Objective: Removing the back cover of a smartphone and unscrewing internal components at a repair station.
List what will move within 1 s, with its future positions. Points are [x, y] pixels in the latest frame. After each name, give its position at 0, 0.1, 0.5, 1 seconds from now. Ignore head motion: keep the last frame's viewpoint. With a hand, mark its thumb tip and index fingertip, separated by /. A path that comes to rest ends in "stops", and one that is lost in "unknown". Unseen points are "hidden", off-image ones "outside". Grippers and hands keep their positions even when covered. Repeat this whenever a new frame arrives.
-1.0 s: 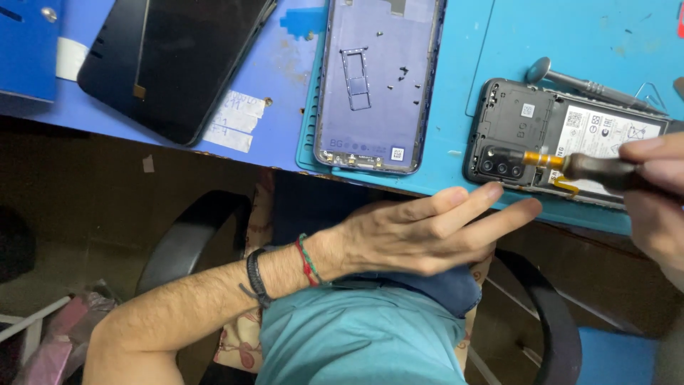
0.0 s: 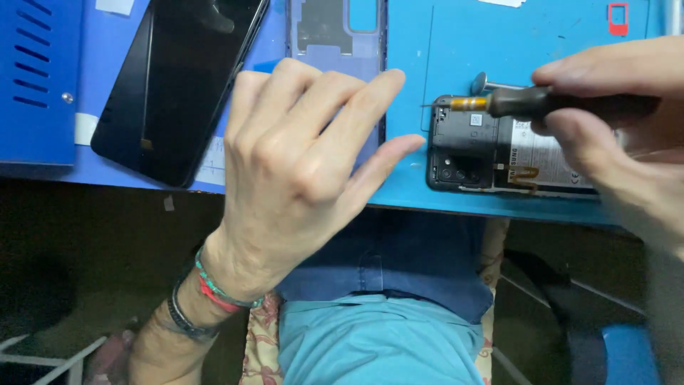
black-handled screwdriver with gold collar: [538, 103] [507, 115] [627, 35] [593, 75]
left hand: [421, 125]/[389, 81] [412, 116]/[391, 100] [351, 89]/[334, 86] [456, 170]/[430, 122]
right hand: [558, 123]/[563, 71] [526, 138]/[536, 85] [634, 65]/[624, 55] [625, 91]/[611, 63]

